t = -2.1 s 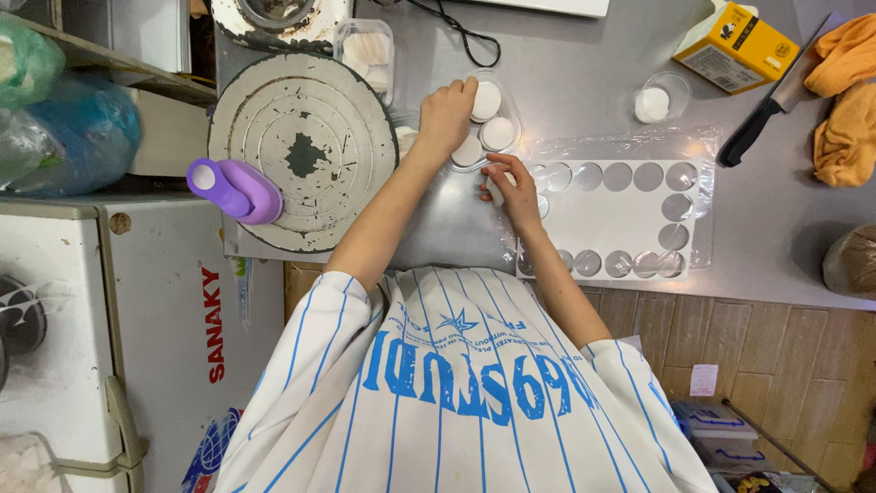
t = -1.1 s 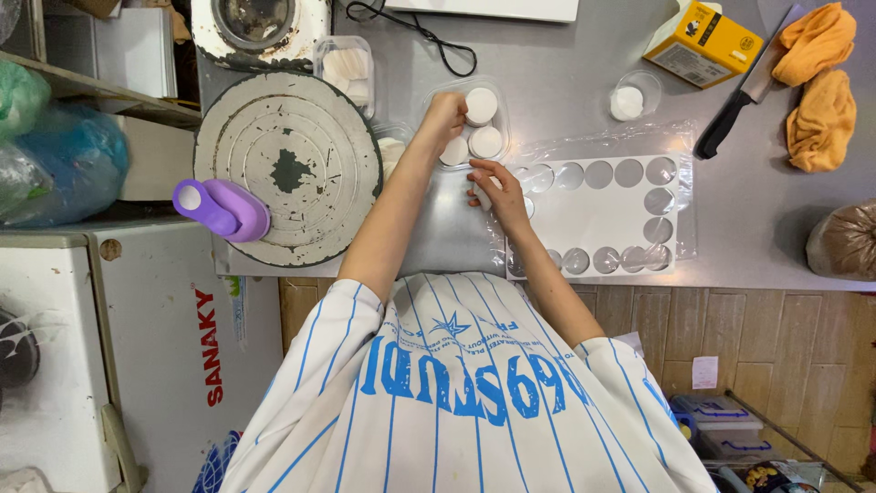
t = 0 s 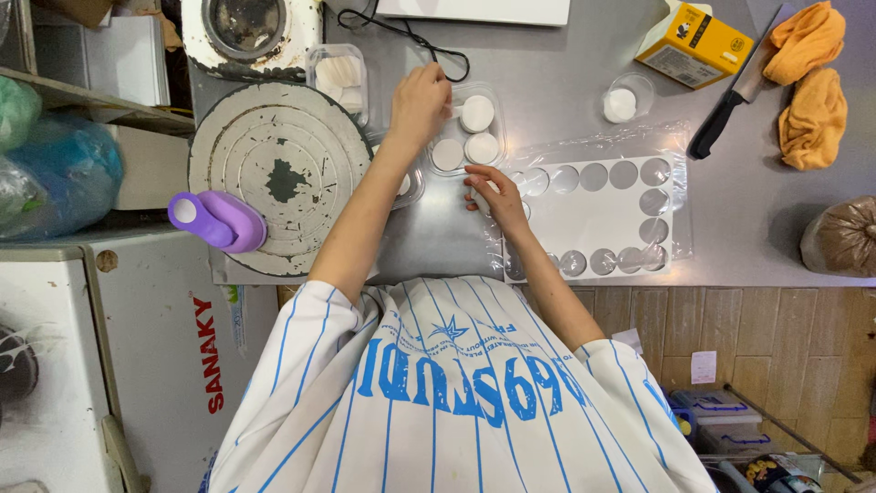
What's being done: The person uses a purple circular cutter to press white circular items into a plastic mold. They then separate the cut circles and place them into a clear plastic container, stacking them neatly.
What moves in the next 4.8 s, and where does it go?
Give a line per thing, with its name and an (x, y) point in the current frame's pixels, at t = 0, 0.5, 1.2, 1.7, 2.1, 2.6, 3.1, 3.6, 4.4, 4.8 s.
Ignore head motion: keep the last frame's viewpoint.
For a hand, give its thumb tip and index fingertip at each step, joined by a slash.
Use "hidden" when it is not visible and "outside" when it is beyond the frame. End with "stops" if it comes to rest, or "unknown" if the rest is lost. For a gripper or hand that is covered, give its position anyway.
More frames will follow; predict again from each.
stack of small white round discs: (479, 200) (500, 212) (499, 214) (497, 217) (497, 219) (462, 232) (452, 185) (468, 223) (455, 238) (464, 231)
small clear square container: (394, 170) (394, 170) (394, 170) (394, 170) (394, 170) (386, 172) (392, 174) (413, 185) (418, 182) (418, 179)
bunch of white oval cutouts: (402, 183) (402, 183) (402, 183) (402, 183) (402, 183) (368, 176) (358, 187) (373, 203) (386, 200) (389, 195)
left hand: (456, 111)/(453, 98) (498, 132)/(481, 131) (499, 118)/(491, 117) (480, 134)/(474, 131) (465, 140)/(469, 138) (415, 180)/(410, 142) (404, 222)/(398, 197) (407, 195)/(405, 161) (427, 206)/(419, 182) (442, 195)/(431, 180)
right hand: (468, 171)/(460, 161) (503, 183)/(492, 180) (501, 183)/(489, 183) (498, 186)/(486, 187) (497, 190)/(486, 191) (451, 210)/(444, 190) (439, 161)/(445, 144) (453, 220)/(457, 199) (437, 224)/(437, 201) (450, 213)/(445, 193)

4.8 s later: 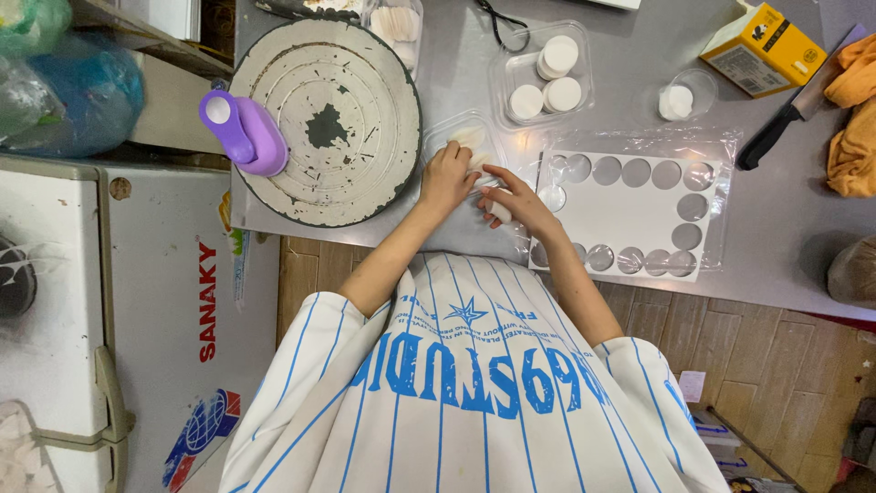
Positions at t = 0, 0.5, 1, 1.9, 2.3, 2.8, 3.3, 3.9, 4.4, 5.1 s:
stack of small white round discs: (500, 211) (513, 211) (511, 200) (514, 202) (527, 198) (501, 159) (485, 155) (468, 150) stops
bunch of white oval cutouts: (468, 145) (467, 145) (473, 150) (462, 157) (461, 167) (459, 181) (413, 216) (337, 194) (351, 131) (332, 150)
clear rectangular container of white ovals: (394, 30) (394, 30) (394, 30) (394, 30) (394, 30) (394, 30) (394, 30) (416, 13) (517, 75) (444, 191)
clear plastic lid: hidden hidden hidden hidden hidden hidden hidden (418, 15) (520, 74) (448, 188)
left hand: (478, 172)/(470, 155) (465, 159)/(459, 140) (472, 154)/(489, 113) (493, 153)/(478, 107) (481, 141)/(481, 107) (457, 172)/(451, 141) (410, 211)/(397, 184) (335, 191)/(315, 167) (354, 137)/(337, 106) (436, 201)/(424, 147)
right hand: (485, 191)/(481, 170) (506, 189)/(498, 178) (508, 174)/(500, 173) (515, 175)/(504, 175) (540, 166)/(517, 174) (498, 140)/(496, 142) (436, 137)/(441, 94) (421, 69)/outside (505, 145)/(535, 27) (457, 253)/(469, 140)

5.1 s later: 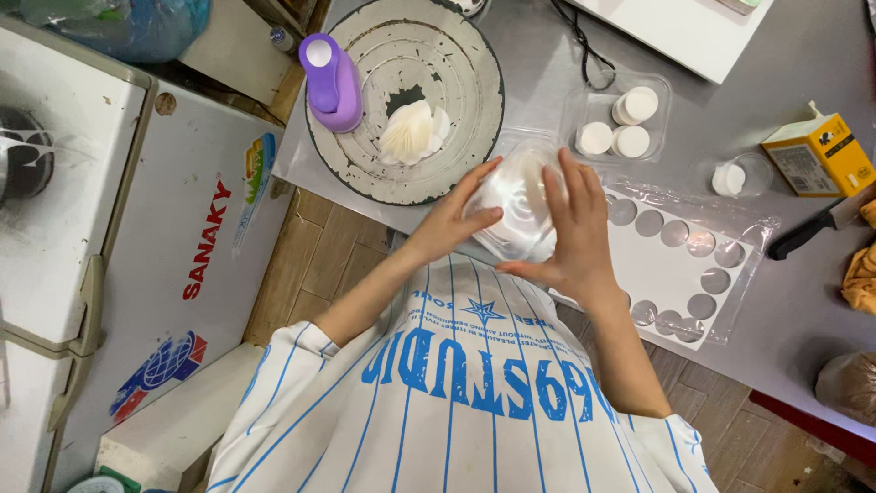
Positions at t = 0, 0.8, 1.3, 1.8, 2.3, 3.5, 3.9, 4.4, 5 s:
clear rectangular container of white ovals: (517, 208) (581, 226) (633, 247) (615, 279) (592, 246) (582, 225) (579, 222) (582, 219) (609, 210)
clear plastic lid: (517, 205) (567, 220) (448, 212) (482, 241) hidden hidden hidden hidden (509, 241)
thin stack of white oval cutouts: hidden hidden hidden hidden hidden hidden (516, 160) (510, 167) (374, 162)
left hand: (502, 215)/(501, 160) (577, 309)/(591, 214) (456, 194)/(441, 169) (503, 231)/(498, 204) (536, 239)/(541, 193) (537, 211)/(546, 200) (513, 160)/(523, 136) (496, 167)/(525, 157) (371, 169)/(374, 152)
right hand: (506, 269)/(558, 168) (624, 240)/(557, 186) (705, 287)/(653, 184) (689, 262)/(641, 216) (536, 299)/(640, 222) (537, 283)/(636, 196) (542, 262)/(650, 197) (550, 284)/(653, 207) (581, 264)/(660, 186)

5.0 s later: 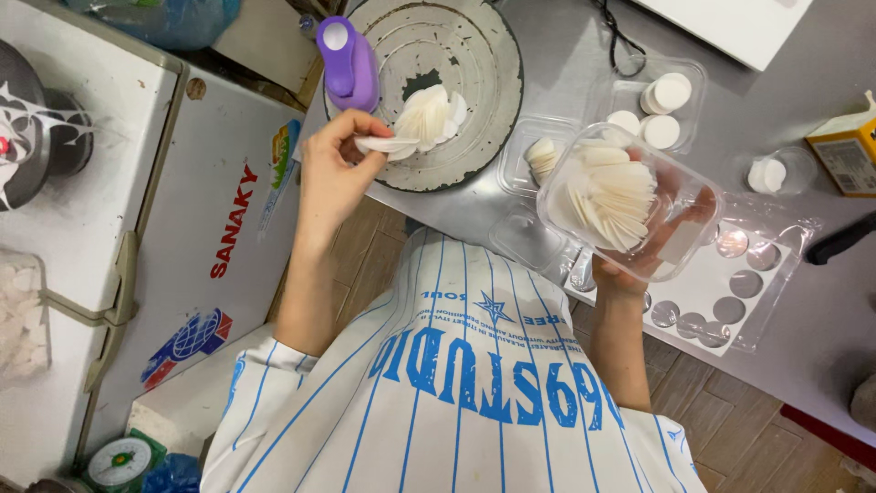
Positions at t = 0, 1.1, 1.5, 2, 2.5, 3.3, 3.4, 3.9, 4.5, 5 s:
clear rectangular container of white ovals: (627, 201) (453, 26) stops
thin stack of white oval cutouts: (387, 145) (450, 160) (431, 142) (436, 140) (435, 134) (422, 141) (421, 143) (429, 147) (430, 145) (439, 144)
left hand: (383, 152)/(387, 136) (452, 163)/(440, 157) (434, 140)/(406, 137) (427, 145)/(414, 143) (433, 137)/(415, 134) (398, 145)/(391, 135) (396, 146)/(391, 137) (422, 152)/(413, 141) (419, 150)/(419, 141) (428, 146)/(427, 139)
right hand: (595, 257)/(689, 178) (477, 109)/(457, 88) (453, 122)/(452, 108) (461, 120)/(460, 112) (455, 127)/(444, 107) (444, 136)/(442, 101) (442, 135)/(443, 109) (447, 127)/(449, 117) stops

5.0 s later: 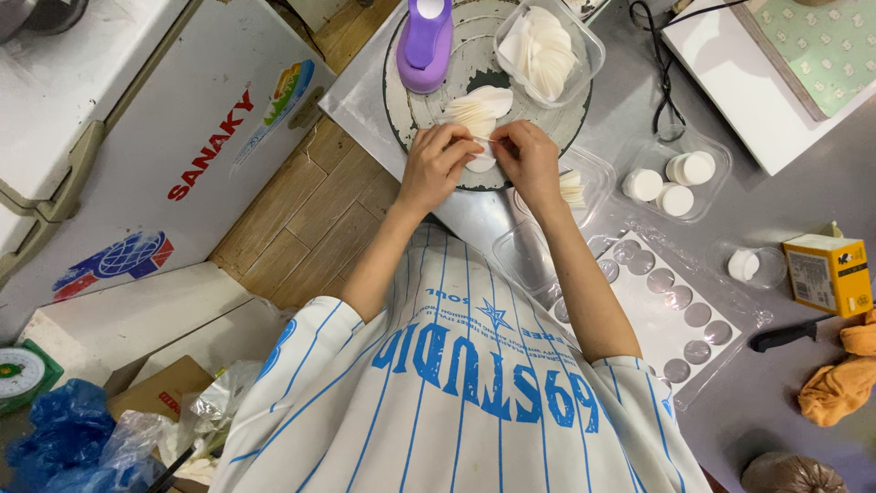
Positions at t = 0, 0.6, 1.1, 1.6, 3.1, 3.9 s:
clear rectangular container of white ovals: (547, 52) (547, 52) (547, 52) (533, 57) (561, 73) (551, 83)
thin stack of white oval cutouts: (480, 155) (463, 134) (463, 148) (466, 101) hidden hidden
left hand: (471, 154)/(474, 147) (461, 140)/(444, 102) (459, 153)/(454, 140) (461, 115)/(456, 102) (531, 95)/(541, 86) (531, 70)/(531, 56)
right hand: (495, 145)/(498, 136) (477, 142)/(485, 119) (474, 155)/(473, 139) (534, 68)/(541, 56) (589, 118)/(591, 97) (573, 127)/(588, 104)

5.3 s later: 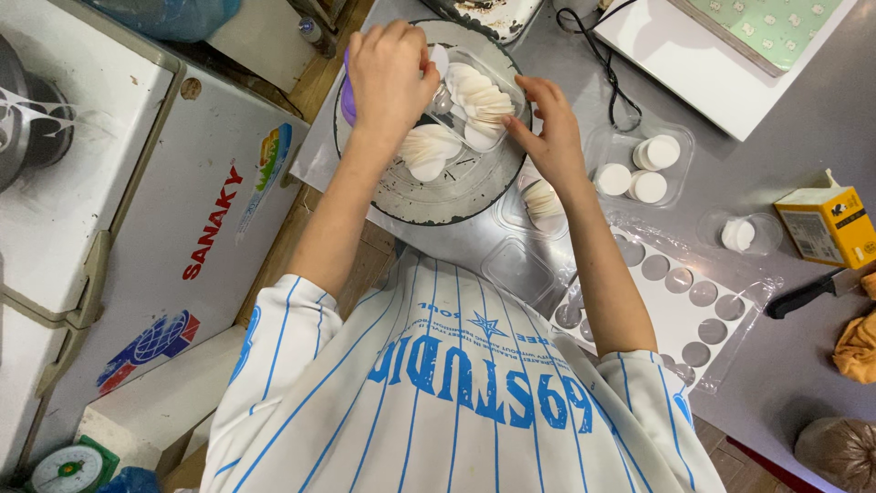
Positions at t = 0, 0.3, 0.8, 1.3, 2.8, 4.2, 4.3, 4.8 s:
bunch of white oval cutouts: (430, 149) (430, 149) (430, 149) (430, 149) (449, 152) (458, 82) (460, 91) (453, 94)
left hand: (429, 69)/(423, 57) (476, 105)/(490, 89) (473, 125)/(475, 112) (471, 131)/(466, 110) (445, 172)/(429, 118) (450, 72)/(462, 58) (450, 80)/(462, 69) (446, 101)/(449, 79)
right hand: (505, 119)/(518, 78) (511, 121)/(525, 80) (522, 130)/(534, 92) (521, 137)/(532, 99) (456, 178)/(480, 138) (493, 170)/(508, 131) (492, 172)/(508, 132) (495, 171)/(503, 138)

